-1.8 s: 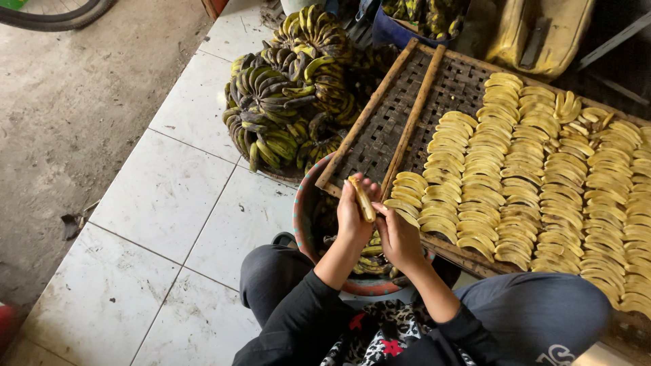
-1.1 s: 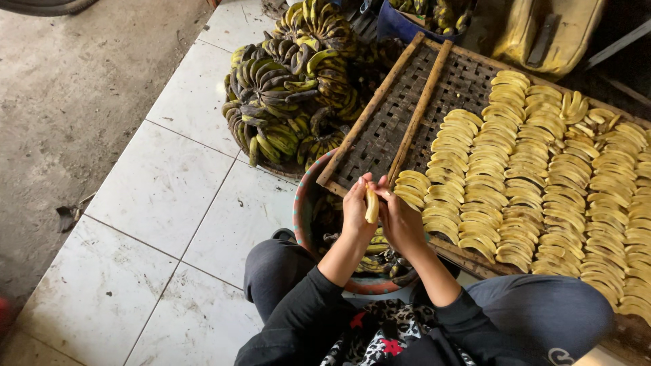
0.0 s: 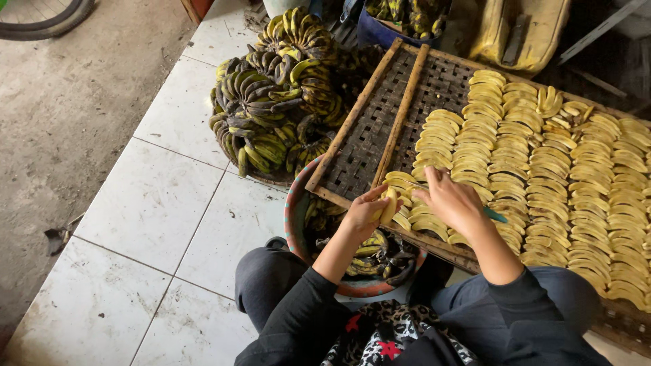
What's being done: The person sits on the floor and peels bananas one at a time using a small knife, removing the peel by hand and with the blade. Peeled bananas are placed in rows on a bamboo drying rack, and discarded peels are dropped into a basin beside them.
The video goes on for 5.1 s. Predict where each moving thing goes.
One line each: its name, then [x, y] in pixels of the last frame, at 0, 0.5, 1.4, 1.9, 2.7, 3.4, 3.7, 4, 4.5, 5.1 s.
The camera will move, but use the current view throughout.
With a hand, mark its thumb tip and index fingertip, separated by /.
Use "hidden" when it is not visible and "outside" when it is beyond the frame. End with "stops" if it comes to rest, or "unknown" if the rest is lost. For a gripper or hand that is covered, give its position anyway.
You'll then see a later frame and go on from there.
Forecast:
small knife with teal handle: [490, 212] [406, 171] [406, 166] [402, 180] [407, 228] [411, 266] [420, 268] [401, 262] [389, 257] hidden
peeled banana: [388, 207] [369, 197] [352, 199] [378, 170] [399, 165] stops
small ripe banana: hidden hidden hidden hidden hidden hidden hidden [359, 258] [381, 283] [359, 223]
left hand: [385, 197]/[386, 185] [364, 184]/[368, 178] [342, 188]/[344, 184] [348, 185]/[348, 180] [339, 187]/[345, 184] [370, 253]/[384, 241] [369, 255]/[364, 241] [376, 254]/[366, 258] [384, 265]/[390, 274] [351, 214]/[350, 213]
right hand: [412, 191]/[429, 172] [394, 181]/[393, 175] [388, 156]/[392, 165] [382, 167]/[380, 167] [391, 161]/[392, 159] [397, 264]/[399, 266] [404, 261]/[404, 260] [391, 258]/[394, 256] [390, 266]/[390, 249] [382, 243]/[386, 223]

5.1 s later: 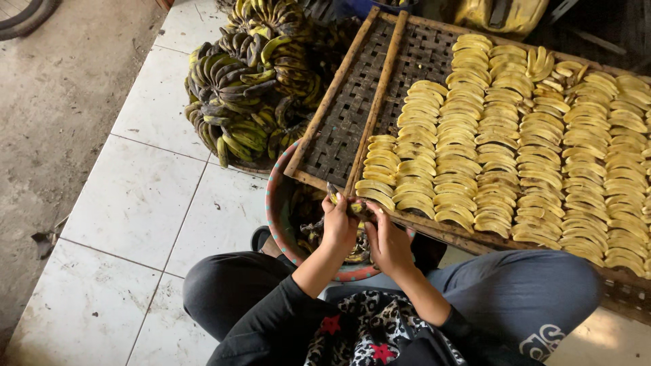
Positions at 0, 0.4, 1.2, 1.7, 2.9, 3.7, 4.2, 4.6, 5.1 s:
small knife with teal handle: hidden hidden hidden [354, 193] [377, 212] [380, 193] [382, 202] [384, 212] [372, 168]
small ripe banana: [346, 203] [334, 203] [345, 197] [330, 181] [334, 181] [351, 174] [310, 167] [341, 186] [332, 175]
left hand: [339, 195]/[339, 193] [330, 199]/[326, 194] [339, 197]/[340, 187] [332, 182]/[340, 180] [337, 180]/[339, 175] [354, 185]/[355, 169] [303, 155]/[289, 140] [315, 169]/[327, 164] [310, 158]/[322, 155]
right hand: [367, 223]/[370, 202] [356, 213]/[359, 197] [375, 202]/[377, 193] [342, 194]/[346, 182] [373, 188]/[368, 197] [355, 180]/[361, 176] [343, 223]/[347, 203] [402, 207]/[395, 189] [363, 183]/[356, 170]

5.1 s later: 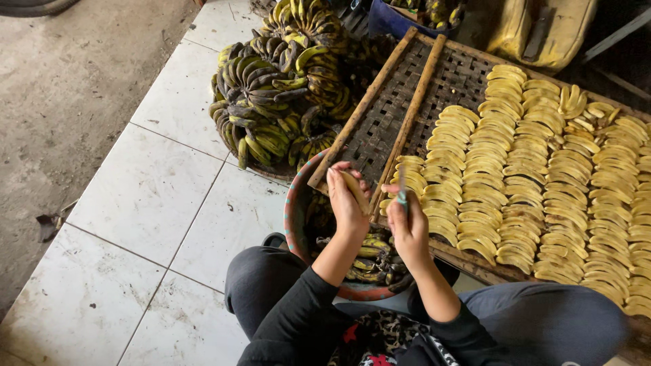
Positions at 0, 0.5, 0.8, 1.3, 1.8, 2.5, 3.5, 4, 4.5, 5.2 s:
small knife with teal handle: [402, 190] [359, 219] [356, 216] hidden hidden [356, 177] [437, 142] [424, 174] [412, 173] [428, 142]
small ripe banana: [354, 190] [343, 189] [345, 189] [354, 191] [365, 198] [376, 194] [382, 198] [382, 194] [360, 178] [379, 186]
curved banana slice: hidden hidden hidden hidden hidden hidden [428, 155] [412, 207] stops
left hand: [333, 171]/[346, 168] [311, 170]/[328, 166] [315, 169]/[331, 168] [332, 167]/[347, 169] [349, 171]/[360, 176] [352, 175]/[373, 168] [379, 188]/[380, 179] [366, 177]/[383, 173] [360, 181]/[357, 175] [376, 190]/[376, 184]
right hand: [392, 204]/[385, 190] [367, 229]/[369, 202] [368, 223]/[364, 199] [369, 207]/[364, 185] [374, 200]/[372, 182] [387, 193]/[377, 170] [424, 152]/[425, 148] [402, 187]/[411, 188] [394, 182]/[395, 182] [416, 151]/[416, 151]

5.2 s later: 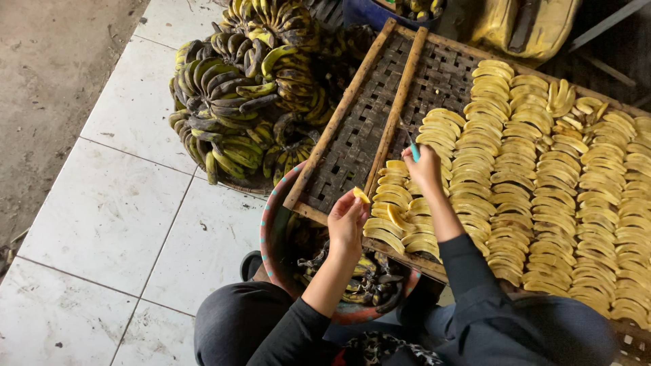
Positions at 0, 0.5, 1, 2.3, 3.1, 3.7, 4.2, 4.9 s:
small knife with teal handle: [411, 143] [396, 194] [402, 211] [405, 132] [403, 205] [414, 156] [416, 160] [397, 273]
small ripe banana: [361, 195] [374, 211] [371, 212] [369, 215] [381, 219] [401, 166] stops
curved banana slice: [398, 219] [396, 215] [395, 213] [397, 145] stops
left hand: [357, 200]/[357, 192] [355, 206]/[363, 200] [364, 206]/[367, 201] [363, 213]/[367, 208] [375, 219]/[374, 212] [370, 217]/[370, 214] [370, 219]/[371, 218] [352, 275]/[358, 253]
right hand: [399, 154]/[399, 153] [382, 204]/[381, 205] [389, 220]/[403, 209] [389, 140]/[402, 129] [387, 216]/[386, 213] [403, 154]/[411, 148] [407, 157]/[415, 154] [391, 277]/[390, 271]

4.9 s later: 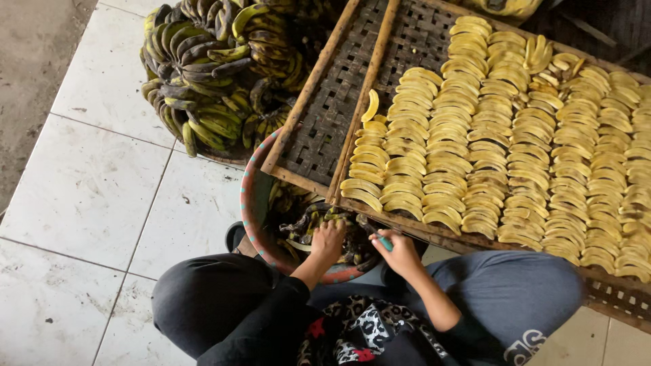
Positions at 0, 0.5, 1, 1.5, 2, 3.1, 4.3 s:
small knife with teal handle: [379, 237] [357, 230] [353, 229] [353, 228] [372, 209] [382, 192] [334, 205]
small ripe banana: hidden hidden hidden hidden hidden [353, 192] [315, 186]
left hand: [338, 243]/[343, 221] [341, 225]/[345, 208] [344, 208]/[327, 215] [331, 218]/[324, 208] [360, 243]/[353, 224] [345, 191]/[353, 194] [313, 184]/[321, 182]
right hand: [374, 240]/[373, 236] [350, 234]/[354, 223] [345, 229]/[347, 217] [344, 226]/[346, 218] [366, 210]/[366, 205] [376, 201]/[376, 201] [333, 210]/[339, 196]

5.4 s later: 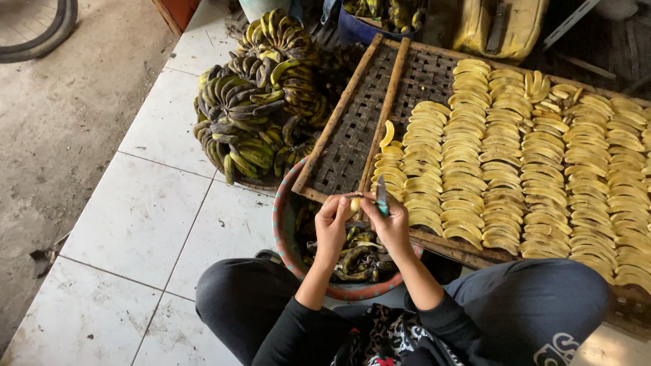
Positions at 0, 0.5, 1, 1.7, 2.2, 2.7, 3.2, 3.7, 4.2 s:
small knife with teal handle: [381, 196] [388, 212] [374, 229] [363, 231] [347, 237] [336, 231] [349, 219] [360, 208] [370, 199]
small ripe banana: [354, 204] [324, 204] [311, 199] [311, 185] [318, 208] [327, 214] [343, 220] [352, 216] [367, 227]
banana peel: hidden [360, 205] [358, 226] hidden hidden hidden hidden hidden hidden
left hand: [345, 198]/[354, 199] [319, 198]/[325, 197] [291, 188]/[313, 183] [323, 183]/[301, 167] [292, 191]/[307, 186] [303, 193]/[314, 195] [323, 194]/[334, 199] [336, 195]/[356, 184] [350, 200]/[369, 201]
right hand: [364, 202]/[362, 196] [379, 204]/[375, 207] [366, 238]/[365, 241] [358, 234]/[359, 230] [353, 245]/[348, 221] [351, 240]/[344, 219] [352, 223]/[346, 203] [362, 197]/[366, 182] [360, 210]/[370, 209]

